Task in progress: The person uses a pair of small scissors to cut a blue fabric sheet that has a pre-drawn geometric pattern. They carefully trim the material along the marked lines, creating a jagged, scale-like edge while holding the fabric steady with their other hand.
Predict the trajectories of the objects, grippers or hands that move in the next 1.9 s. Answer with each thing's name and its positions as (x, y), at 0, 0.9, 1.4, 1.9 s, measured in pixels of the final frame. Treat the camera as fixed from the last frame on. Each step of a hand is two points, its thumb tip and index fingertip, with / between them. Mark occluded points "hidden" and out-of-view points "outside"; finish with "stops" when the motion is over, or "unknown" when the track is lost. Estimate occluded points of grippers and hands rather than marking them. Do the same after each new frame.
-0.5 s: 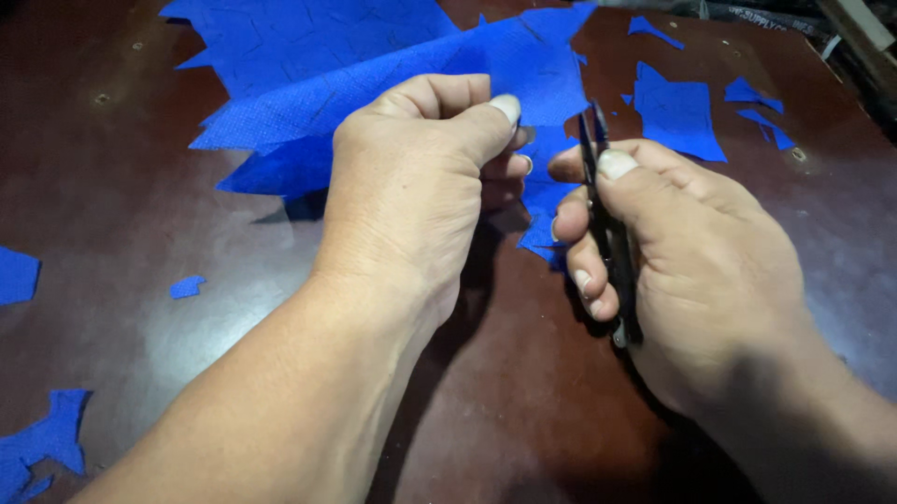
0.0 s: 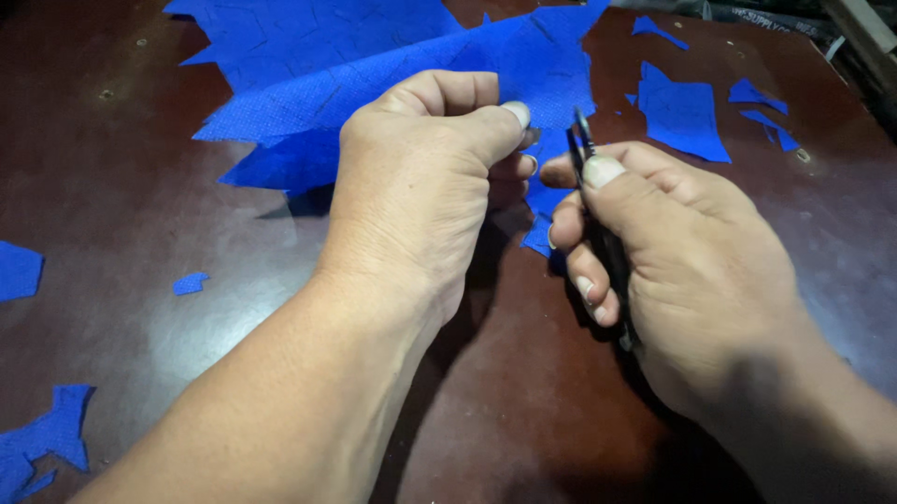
left hand: (525, 111)/(508, 95) (539, 128)/(515, 107) (541, 127)/(518, 114) (544, 111)/(529, 116)
right hand: (591, 160)/(540, 172) (597, 150)/(564, 174) (591, 153)/(559, 175) (593, 153)/(571, 174)

